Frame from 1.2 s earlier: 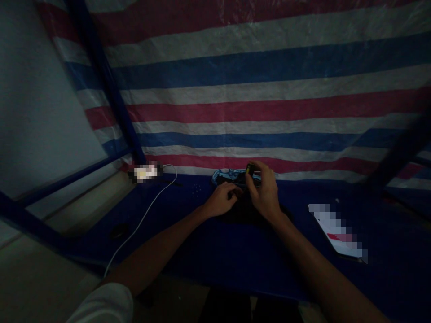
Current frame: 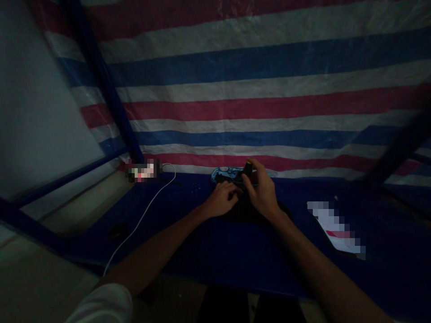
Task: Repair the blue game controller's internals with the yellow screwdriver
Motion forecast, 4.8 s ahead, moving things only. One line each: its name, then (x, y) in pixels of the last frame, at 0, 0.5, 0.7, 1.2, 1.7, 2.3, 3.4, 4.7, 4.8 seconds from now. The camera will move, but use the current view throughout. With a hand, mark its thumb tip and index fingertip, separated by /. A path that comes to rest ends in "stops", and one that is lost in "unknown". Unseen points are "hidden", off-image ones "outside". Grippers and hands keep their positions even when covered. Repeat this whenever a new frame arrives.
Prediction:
black and yellow screwdriver: (247, 172) (247, 172) (246, 173) (247, 173) (251, 171) (258, 169) (261, 170) (258, 171) (258, 172)
left hand: (236, 195)/(242, 195) (236, 195)/(242, 196) (236, 195)/(242, 196) (236, 195)/(242, 196) (235, 195)/(242, 195) (242, 192)/(242, 195) (201, 183)/(202, 184) (203, 186)/(203, 187) (206, 180)/(205, 182)
right hand: (244, 176)/(246, 159) (245, 176)/(246, 158) (246, 175)/(245, 160) (246, 175)/(247, 160) (249, 174)/(253, 159) (254, 173)/(265, 158) (255, 174)/(269, 160) (252, 175)/(263, 161) (253, 175)/(263, 161)

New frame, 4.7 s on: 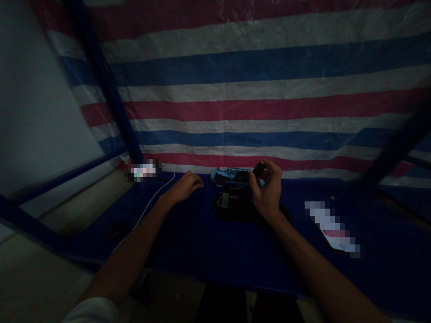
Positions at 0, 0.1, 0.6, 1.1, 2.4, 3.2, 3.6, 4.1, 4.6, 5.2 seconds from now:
black and yellow screwdriver: (257, 171) (257, 172) (262, 173) (267, 176) (259, 180) (259, 181) (258, 181) (254, 181) (256, 181) (253, 180)
left hand: (202, 185)/(202, 187) (205, 180)/(204, 182) (221, 192)/(224, 188) (232, 210)/(238, 196) (227, 204)/(233, 197) (227, 204)/(234, 197) (227, 203)/(234, 197) (227, 204)/(234, 197) (228, 203)/(234, 197) (247, 204)/(249, 201)
right hand: (251, 175)/(262, 161) (252, 175)/(262, 161) (256, 175)/(263, 160) (260, 168)/(259, 167) (251, 175)/(254, 178) (251, 175)/(254, 177) (250, 176)/(252, 177) (247, 177)/(247, 173) (251, 178)/(253, 172) (253, 179)/(250, 169)

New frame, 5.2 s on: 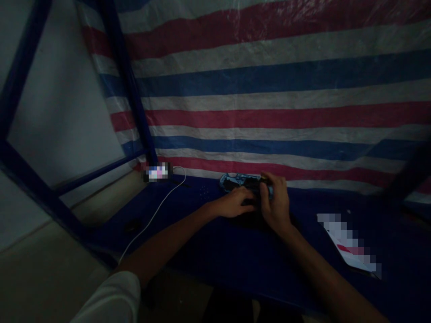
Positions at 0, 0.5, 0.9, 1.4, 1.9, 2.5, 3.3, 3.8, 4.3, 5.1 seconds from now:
black and yellow screwdriver: (263, 187) (261, 188) (261, 186) (262, 187) (277, 185) (288, 181) (283, 181) (286, 181) (267, 179) (268, 182)
left hand: (256, 211)/(258, 208) (259, 209)/(258, 208) (260, 210)/(262, 202) (261, 212)/(258, 199) (258, 221)/(259, 212) (210, 189)/(212, 189) (201, 202)/(204, 204) (200, 196)/(203, 197) (251, 211)/(252, 199) (249, 215)/(250, 203)
right hand: (263, 186)/(260, 176) (260, 187)/(259, 176) (259, 187)/(259, 174) (257, 187)/(260, 175) (269, 185)/(275, 173) (280, 181)/(291, 170) (276, 181)/(285, 171) (278, 181)/(289, 170) (260, 177)/(265, 166) (261, 180)/(266, 170)

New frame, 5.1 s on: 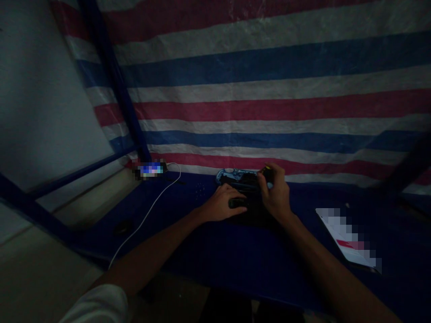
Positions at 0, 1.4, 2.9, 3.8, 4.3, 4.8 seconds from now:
left hand: (247, 211)/(248, 199) (245, 206)/(247, 199) (255, 192)/(258, 194) (250, 193)/(254, 193) (250, 196)/(253, 196) (253, 197)/(256, 196)
right hand: (259, 175)/(264, 165) (253, 175)/(255, 166) (259, 172)/(254, 163) (255, 173)/(261, 157) (260, 172)/(262, 162) (258, 173)/(259, 163)

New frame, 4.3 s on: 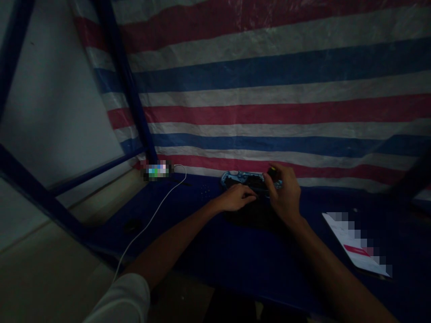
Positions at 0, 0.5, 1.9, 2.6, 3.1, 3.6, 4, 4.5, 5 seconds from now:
black and yellow screwdriver: (271, 176) (269, 177) (269, 177) (266, 177) (267, 177) (277, 176) (292, 175) (284, 176) (284, 176)
left hand: (256, 198)/(258, 199) (258, 199)/(261, 199) (258, 200)/(260, 198) (257, 199)/(263, 199) (260, 201)/(259, 197) (257, 199)/(259, 199) (230, 184)/(231, 182) (206, 198)/(210, 200) (205, 200)/(208, 201)
right hand: (266, 174)/(268, 165) (264, 176)/(265, 166) (264, 175)/(266, 166) (264, 176)/(265, 167) (259, 177)/(264, 163) (268, 174)/(277, 161) (279, 173)/(294, 161) (274, 175)/(286, 163) (274, 175)/(285, 164)

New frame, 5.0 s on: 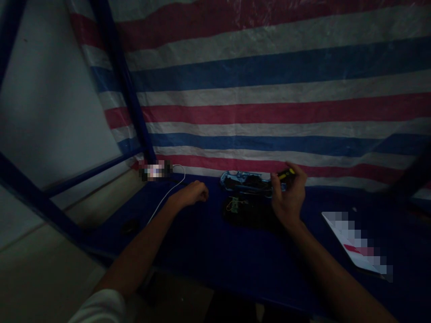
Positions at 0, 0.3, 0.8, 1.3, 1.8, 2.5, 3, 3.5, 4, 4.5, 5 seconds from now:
black and yellow screwdriver: (284, 176) (286, 175) (249, 172) (252, 177) (249, 176) (247, 175) (246, 177) (248, 177) (246, 176) (248, 177) (253, 177)
left hand: (204, 200)/(207, 202) (212, 186)/(213, 186) (241, 209)/(244, 202) (241, 208)/(242, 205) (239, 202)/(240, 205) (247, 194)/(249, 195) (245, 194)/(245, 194) (248, 196)/(243, 195) (248, 197)/(250, 197) (252, 195)/(243, 193) (243, 202)/(243, 200)
right hand: (274, 174)/(285, 163) (273, 174)/(288, 162) (243, 174)/(250, 162) (245, 178)/(255, 167) (244, 178)/(249, 166) (246, 178)/(244, 165) (243, 178)/(243, 165) (244, 176)/(245, 166) (248, 176)/(243, 166) (245, 178)/(243, 164) (247, 178)/(246, 164)

